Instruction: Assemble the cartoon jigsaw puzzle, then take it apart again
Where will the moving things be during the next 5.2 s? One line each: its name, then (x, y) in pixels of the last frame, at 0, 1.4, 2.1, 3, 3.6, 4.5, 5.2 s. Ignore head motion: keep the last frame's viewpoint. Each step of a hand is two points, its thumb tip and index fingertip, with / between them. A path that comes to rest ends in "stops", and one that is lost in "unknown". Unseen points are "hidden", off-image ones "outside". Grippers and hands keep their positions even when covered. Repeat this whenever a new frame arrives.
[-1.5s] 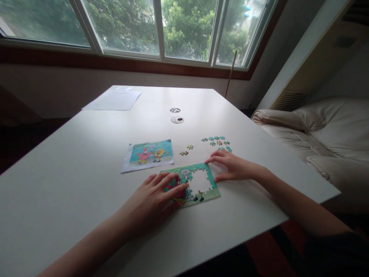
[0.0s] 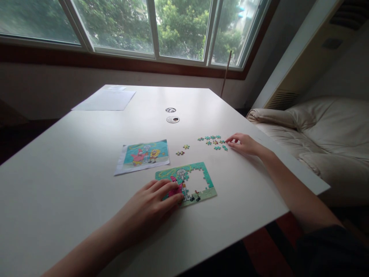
teal and yellow puzzle piece: (209, 143) (209, 143) (202, 155) (187, 177) (186, 182) (190, 182) (189, 183)
left hand: (175, 202)/(184, 198) (173, 203)/(184, 198) (173, 203)/(185, 198) (174, 203)/(185, 197) (174, 203)/(185, 194) (179, 199)/(185, 186) (174, 201)/(183, 188)
right hand: (229, 144)/(226, 144) (210, 145)/(208, 143) (202, 155)/(201, 153) (191, 180)/(194, 177) (192, 180)/(190, 181) (193, 180)/(193, 182) (206, 185)/(196, 169)

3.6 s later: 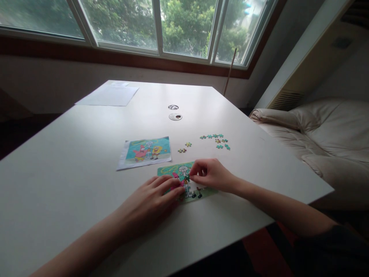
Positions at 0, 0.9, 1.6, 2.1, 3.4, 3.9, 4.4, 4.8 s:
left hand: (176, 199)/(186, 191) (180, 195)/(187, 183) (176, 197)/(185, 185) (178, 201)/(187, 190) (179, 202)/(186, 197) stops
right hand: (193, 178)/(192, 178) (195, 177)/(194, 180) (208, 183)/(198, 166) (214, 191)/(199, 162) (215, 191)/(199, 162) (209, 160)/(203, 151) (205, 140)/(204, 137) (205, 141)/(203, 138)

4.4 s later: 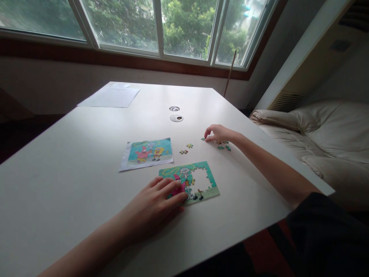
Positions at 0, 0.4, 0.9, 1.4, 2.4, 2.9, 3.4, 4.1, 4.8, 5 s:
cartoon jigsaw puzzle board: (189, 185) (189, 185) (189, 185) (189, 185) (189, 185) (187, 183) (185, 184) (181, 185) stops
teal patterned puzzle piece: (204, 139) (204, 141) (203, 167) (194, 185) (193, 189) (191, 189) hidden hidden hidden hidden
left hand: (180, 204)/(188, 199) (181, 205)/(189, 198) (181, 204)/(189, 199) (180, 205)/(188, 199) (181, 206)/(189, 197) (182, 203)/(190, 192) (183, 209)/(192, 195) (179, 200)/(186, 190) (178, 195)/(186, 184) (178, 196)/(186, 185)
right hand: (206, 141)/(205, 139) (206, 143)/(204, 140) (204, 167)/(203, 167) (195, 184)/(192, 182) (199, 176)/(196, 176) (209, 166)/(204, 164) (206, 178)/(203, 168) (208, 185)/(200, 167) (207, 181)/(201, 168) (203, 164)/(198, 162)

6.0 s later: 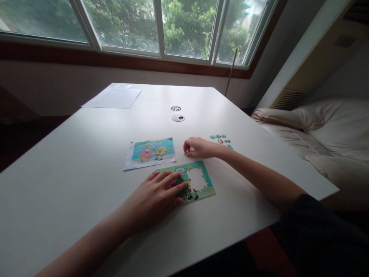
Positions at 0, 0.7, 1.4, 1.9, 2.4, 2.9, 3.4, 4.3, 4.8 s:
yellow and dark puzzle piece: (186, 152) (192, 178) stops
yellow-green puzzle piece: (192, 145) (192, 145) (192, 145) (192, 145) (192, 145) (191, 145) (194, 146) (196, 175) (196, 177)
right hand: (187, 155)/(185, 152) (193, 175)/(193, 175) (193, 176)/(194, 173) (194, 181)/(191, 177) (194, 178)/(192, 171) (192, 147)/(192, 144) (194, 149)/(195, 145) (197, 176)/(196, 175) (197, 177)/(196, 176)

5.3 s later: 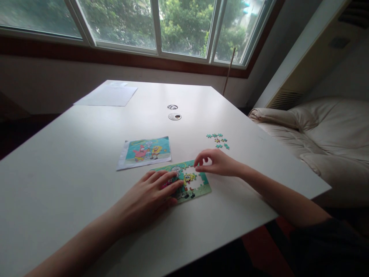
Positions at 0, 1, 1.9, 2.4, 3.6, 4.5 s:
yellow and red puzzle piece: (217, 140) hidden (217, 142) (205, 147) (180, 177) (189, 185)
left hand: (173, 196)/(184, 184) (171, 188)/(180, 177) (173, 195)/(182, 187) (175, 191)/(182, 186) (177, 177)/(177, 181) (175, 193)/(186, 188)
right hand: (196, 171)/(195, 168) (213, 147)/(211, 148) (218, 144)/(217, 142) (207, 148)/(204, 146) (187, 179)/(187, 178) (194, 187)/(195, 187)

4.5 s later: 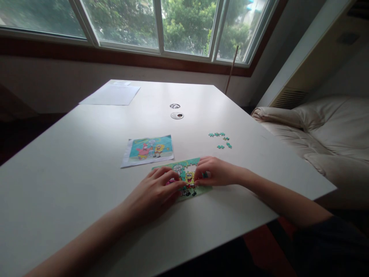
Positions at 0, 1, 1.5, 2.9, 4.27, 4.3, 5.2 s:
teal puzzle piece: (221, 147) (221, 147) (221, 147) (221, 147) (219, 154) (218, 154) (208, 147)
right hand: (196, 184)/(197, 184) (197, 184)/(197, 184) (197, 182)/(198, 183) (230, 145)/(228, 144) (224, 157)/(223, 154) (223, 157)/(222, 154) (209, 149)/(207, 147)

